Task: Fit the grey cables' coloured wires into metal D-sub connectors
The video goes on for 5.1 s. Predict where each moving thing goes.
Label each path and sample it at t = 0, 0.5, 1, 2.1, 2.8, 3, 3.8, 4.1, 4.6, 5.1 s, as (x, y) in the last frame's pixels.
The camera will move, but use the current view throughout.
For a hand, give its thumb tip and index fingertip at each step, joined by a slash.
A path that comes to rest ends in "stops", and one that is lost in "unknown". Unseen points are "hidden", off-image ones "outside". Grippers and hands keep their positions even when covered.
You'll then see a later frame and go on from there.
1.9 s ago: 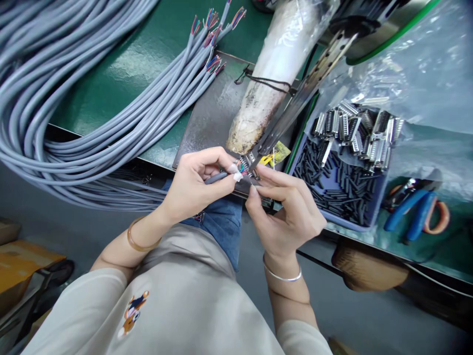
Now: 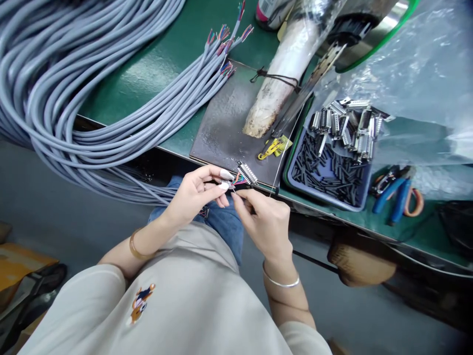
grey cable with metal D-sub connector: (237, 179) (278, 227) (230, 185) (247, 182) (251, 186) (250, 177) (251, 159) (253, 155) (256, 151) (256, 151)
thin solder wire: (279, 168) hidden hidden (285, 160) (288, 159) (286, 157) (279, 150) (280, 147) hidden hidden
left hand: (234, 187)/(230, 178) (261, 226)/(264, 232) (235, 191)/(221, 191) (244, 195)/(244, 186) (248, 193)/(246, 196) (253, 186)/(241, 186) (252, 168)/(242, 169) (256, 162)/(243, 163) (256, 159)/(244, 159) (257, 158)/(245, 157)
right hand: (234, 194)/(234, 198) (317, 170)/(324, 175) (343, 177)/(339, 178) (257, 192)/(253, 188) (278, 187)/(272, 176) unknown

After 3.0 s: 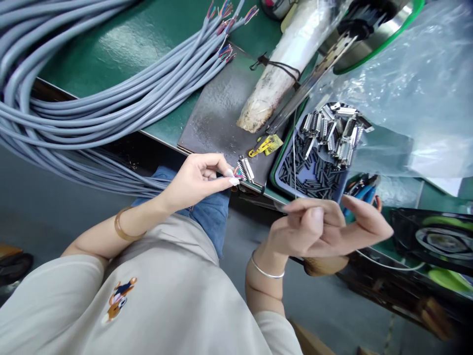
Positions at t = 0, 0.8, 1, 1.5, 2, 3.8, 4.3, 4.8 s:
grey cable with metal D-sub connector: (238, 173) (241, 154) (244, 150) (247, 146) (247, 146) hidden hidden hidden
thin solder wire: (276, 155) (270, 147) (272, 144) hidden hidden hidden hidden hidden
left hand: (240, 183)/(228, 181) (241, 164)/(231, 163) (246, 158)/(233, 158) (246, 155)/(234, 154) (247, 154)/(235, 151) (206, 217)/(210, 216) (181, 109)/(179, 96) (142, 82)/(146, 73)

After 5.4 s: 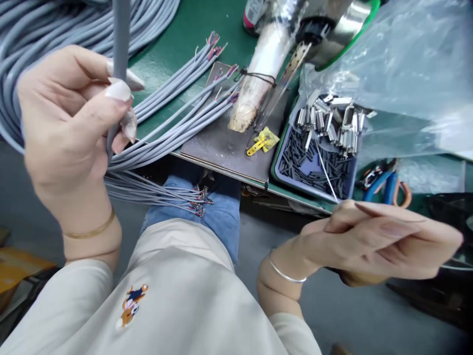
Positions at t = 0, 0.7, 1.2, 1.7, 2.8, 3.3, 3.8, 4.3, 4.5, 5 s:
grey cable with bare coloured wires: (120, 69) (233, 177) (237, 178) (236, 179) (231, 172) (234, 178) (234, 177) (223, 178) (225, 180) (229, 180)
thin solder wire: (326, 173) (288, 160) (271, 154) (264, 152) (270, 160) (263, 154) (264, 148) (260, 149) (259, 151) (261, 153)
left hand: (137, 78)/(135, 86) (240, 189)/(233, 185) (247, 188)/(238, 179) (240, 183)/(238, 182) (237, 175)/(233, 170) (244, 184)/(237, 178) (243, 176)/(237, 186) (235, 170)/(228, 188) (236, 174)/(229, 191) (238, 176)/(233, 192)

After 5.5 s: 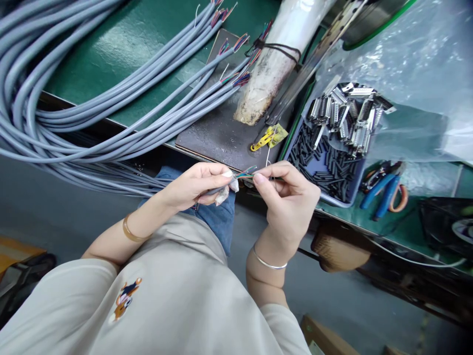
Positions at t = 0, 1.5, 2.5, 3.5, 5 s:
grey cable with bare coloured wires: (230, 179) (235, 178) (235, 190) (236, 191) (241, 184)
left hand: (244, 177)/(233, 191) (251, 183)/(234, 185) (242, 195)/(238, 196) (244, 195)/(236, 199) (240, 187)/(244, 187)
right hand: (253, 174)/(254, 179) (255, 176)/(257, 179) (253, 183)/(252, 187) (251, 184)/(255, 188) (248, 182)/(249, 186)

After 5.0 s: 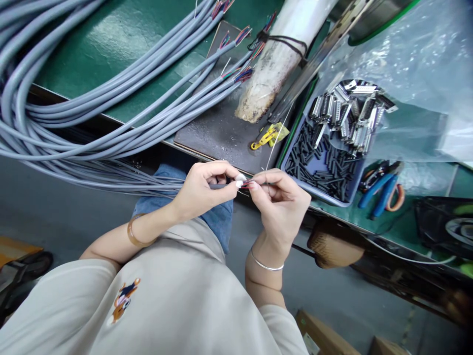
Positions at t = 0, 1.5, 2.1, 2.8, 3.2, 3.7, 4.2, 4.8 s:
grey cable with bare coloured wires: (241, 183) (240, 184) (240, 186) (241, 184) (242, 186) (240, 190) (242, 191) (241, 194)
left hand: (240, 186)/(244, 186) (240, 186)/(240, 191) (239, 186)/(242, 192) (244, 186)/(244, 193) (241, 189)/(241, 196) (236, 189)/(239, 198) (238, 192)/(245, 198) (236, 195)/(238, 204)
right hand: (248, 181)/(249, 185) (247, 184)/(246, 186) (248, 184)/(247, 188) (247, 184)/(247, 188) (248, 184)/(247, 188) (245, 187)/(244, 192) stops

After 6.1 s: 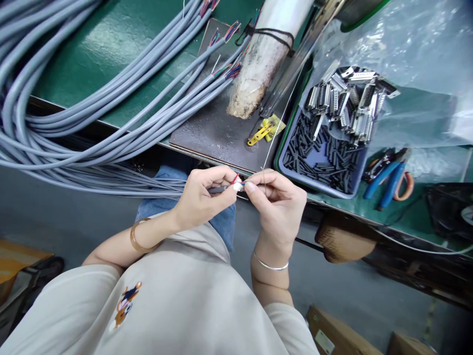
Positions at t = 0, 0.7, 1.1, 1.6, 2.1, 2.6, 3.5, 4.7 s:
grey cable with bare coloured wires: (237, 184) (231, 180) (234, 185) (205, 167) (217, 187) (207, 180) (202, 170) (219, 175)
thin solder wire: (270, 150) (282, 149) (269, 158) (268, 156) (270, 158) (269, 161) (244, 163) (264, 158)
left hand: (246, 190)/(237, 192) (251, 186)/(227, 187) (247, 196)/(228, 190) (210, 166)/(205, 173) (224, 194)/(219, 191) (216, 174)/(208, 181) (211, 164)/(204, 173) (232, 178)/(215, 178)
right hand: (245, 180)/(245, 186) (281, 176)/(270, 182) (245, 187)/(245, 189) (277, 184)/(300, 172) (265, 186)/(268, 184) (262, 189)/(268, 187) (214, 203)/(213, 206) (237, 184)/(228, 181)

